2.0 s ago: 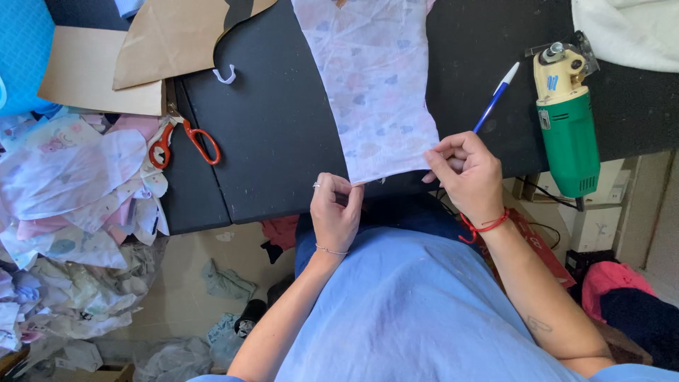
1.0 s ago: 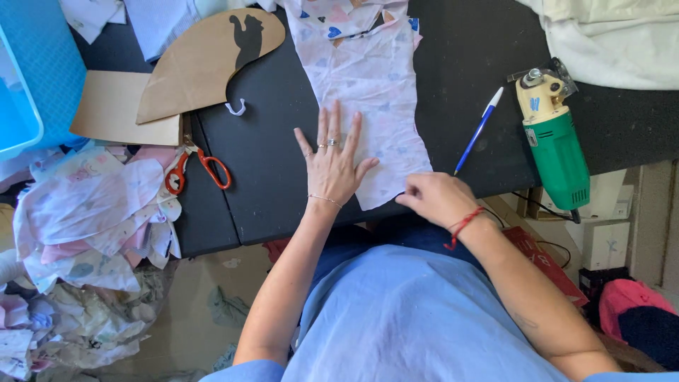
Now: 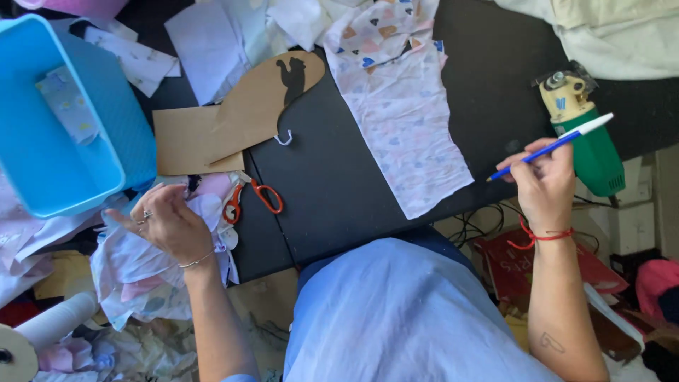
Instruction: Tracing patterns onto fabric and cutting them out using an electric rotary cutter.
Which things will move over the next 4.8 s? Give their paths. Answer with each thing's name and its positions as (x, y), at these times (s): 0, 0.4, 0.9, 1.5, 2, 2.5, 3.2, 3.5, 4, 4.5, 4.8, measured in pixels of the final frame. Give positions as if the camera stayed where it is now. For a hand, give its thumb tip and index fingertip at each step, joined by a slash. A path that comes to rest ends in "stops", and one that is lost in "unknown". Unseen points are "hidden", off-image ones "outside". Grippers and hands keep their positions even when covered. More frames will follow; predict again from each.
blue and white pen: (551, 147) (515, 153) (414, 191) (461, 147) (459, 147) (538, 151) (416, 125) (463, 106) (464, 140) (498, 210) (472, 194)
square cardboard template: (196, 141) (197, 133) (329, 202) (414, 158) stops
left hand: (171, 191)/(183, 193) (196, 157)/(198, 154) (305, 184)/(327, 188) (362, 178)/(375, 177) (405, 184)/(415, 167) (402, 189)/(416, 169) (424, 186)/(430, 159) (419, 187)/(438, 154) (421, 181)/(435, 160) (412, 179)/(450, 166) (413, 182)/(450, 168)
right hand: (520, 160)/(531, 150) (494, 170)/(493, 161) (385, 216)/(385, 179) (438, 167)/(451, 157) (433, 165)/(447, 154) (521, 142)/(507, 146) (397, 132)/(398, 126) (439, 111)/(444, 107) (455, 131)/(451, 126) (484, 198)/(480, 193) (449, 196)/(452, 192)

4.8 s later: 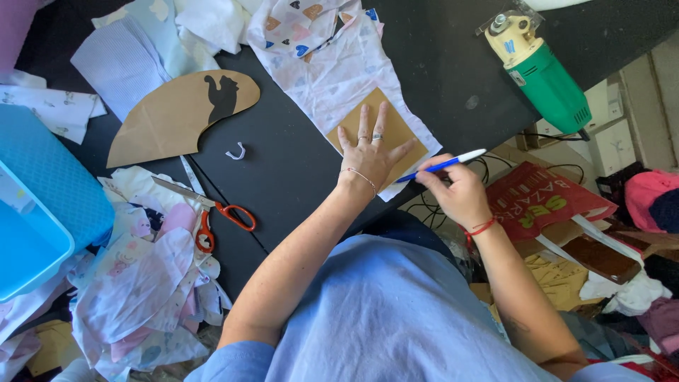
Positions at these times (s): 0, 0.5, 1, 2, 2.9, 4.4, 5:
blue and white pen: (440, 166) (444, 147) (487, 95) (473, 93) stops
green electric rotary cutter: (540, 74) (540, 74) (540, 74) (390, 248) (278, 184) (314, 123) (338, 104)
left hand: (380, 166)/(414, 143) (382, 167)/(415, 142) (389, 192)/(411, 137) (268, 160)/(291, 149) (292, 118)/(302, 117) (284, 108)/(296, 114) (284, 109)/(298, 114)
right hand: (418, 173)/(420, 169) (424, 157)/(427, 152) (476, 108)/(492, 112) (377, 248)/(378, 237) (255, 162)/(291, 170) (299, 95)/(327, 111) (320, 71)/(349, 88)

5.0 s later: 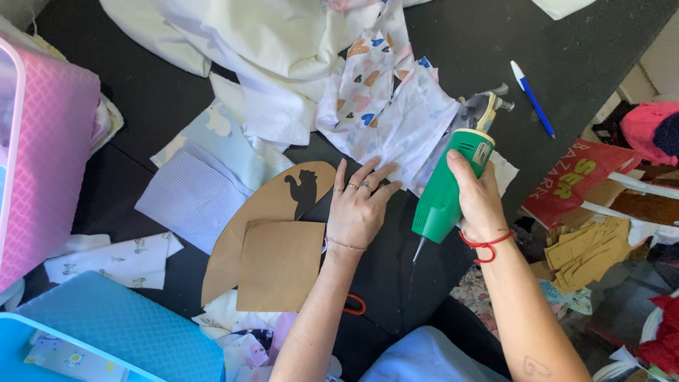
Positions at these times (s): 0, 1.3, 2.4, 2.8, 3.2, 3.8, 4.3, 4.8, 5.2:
square piece of heart-print fabric: hidden (468, 170) (468, 170) (468, 170) (468, 170) (468, 170) (462, 170) (449, 171) (449, 171)
green electric rotary cutter: (456, 170) (476, 305) (485, 279) (493, 267) (501, 252) (514, 234) (569, 233) (587, 206) (579, 201)
left hand: (383, 185)/(397, 186) (481, 214)/(485, 178) (467, 225)/(481, 177) (468, 223)/(481, 175) (467, 223)/(481, 175) (468, 223)/(482, 175) (463, 227)/(484, 181) (503, 206)/(509, 188) (502, 207)/(510, 187)
right hand: (437, 146)/(454, 148) (471, 300)/(477, 287) (472, 261)/(495, 259) (478, 257)/(497, 254) (485, 252)/(499, 248) (497, 246)/(506, 237) (565, 244)/(560, 219) (579, 219)/(571, 189) (571, 214)/(566, 186)

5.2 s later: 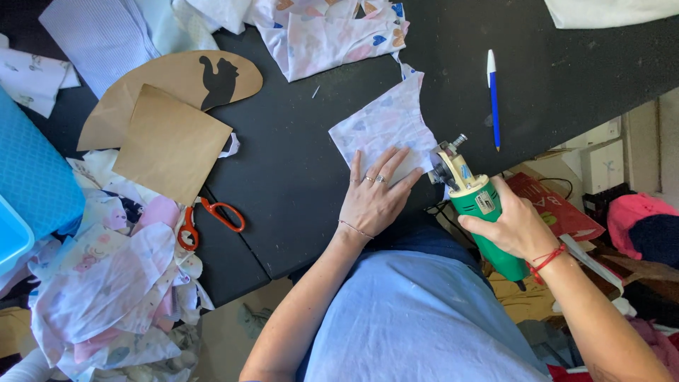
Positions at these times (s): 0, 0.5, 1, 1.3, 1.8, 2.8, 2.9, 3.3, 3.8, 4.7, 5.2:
heart-print white fabric: (331, 34) (331, 34) (331, 34) (331, 34) (331, 34) (331, 34) (331, 34) (325, 17) (323, 16) (372, 130) (384, 139)
square piece of heart-print fabric: (384, 133) (384, 133) (384, 133) (384, 133) (384, 133) (281, 200) (214, 239) (74, 300) (87, 291) stops
green electric rotary cutter: (481, 212) (470, 192) (463, 169) (456, 152) (441, 121) (551, 90) (552, 96) (555, 125) stops
left hand: (408, 187)/(421, 168) (407, 185)/(420, 168) (406, 186)/(419, 168) (406, 185)/(416, 170) (406, 189)/(414, 172) (237, 225)/(226, 213) (154, 266)/(130, 254) (102, 241)/(85, 242) (323, 89)/(315, 83) (326, 118)/(317, 120) (324, 93)/(332, 89)
right hand: (463, 218)/(478, 195) (445, 202)/(468, 174) (433, 176)/(458, 148) (427, 161)/(450, 133) (419, 144)/(441, 104) (521, 110)/(560, 118) unknown

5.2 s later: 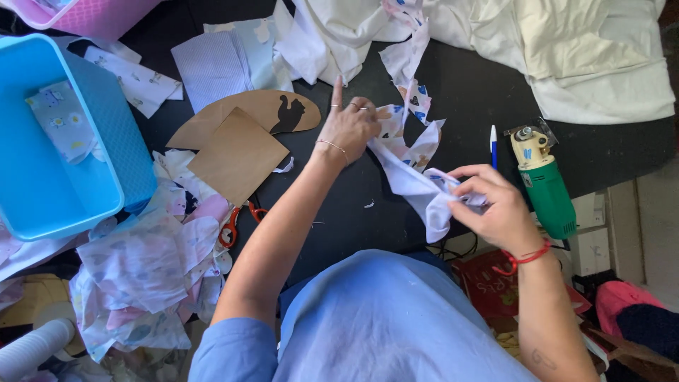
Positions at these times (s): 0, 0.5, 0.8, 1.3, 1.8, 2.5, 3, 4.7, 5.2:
heart-print white fabric: (414, 170) (388, 114) (389, 160) (397, 160) (377, 212) outside outside hidden hidden
left hand: (369, 132)/(376, 130) (322, 205)/(322, 210) (389, 256)/(413, 236) (362, 220)/(367, 201) (392, 305)/(388, 295) outside outside (343, 293)/(342, 298) (359, 262)/(362, 267)
right hand: (448, 204)/(452, 197) (490, 98)/(491, 97) (474, 133)/(465, 126) (422, 243)/(423, 231) (398, 197)/(400, 136) outside/(202, 372) outside (315, 286)/(315, 285) (298, 299)/(296, 295)

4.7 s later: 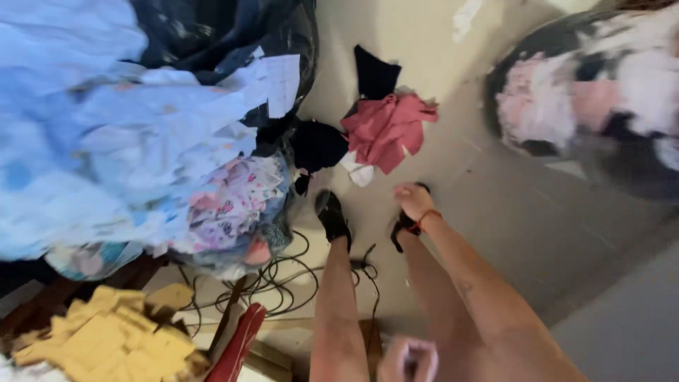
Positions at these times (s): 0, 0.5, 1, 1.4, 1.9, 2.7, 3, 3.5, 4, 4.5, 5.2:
wide pink fabric scrap: (401, 122) (402, 123) outside outside hidden outside outside outside outside outside outside
narrow pink fabric scrap: hidden hidden (419, 320) outside outside outside outside outside stops
left hand: (351, 218)/(345, 207) (345, 220)/(332, 212) (377, 368)/(391, 329) outside outside outside outside outside outside outside outside
right hand: (399, 197)/(396, 194) (398, 144)/(403, 143) outside outside unknown

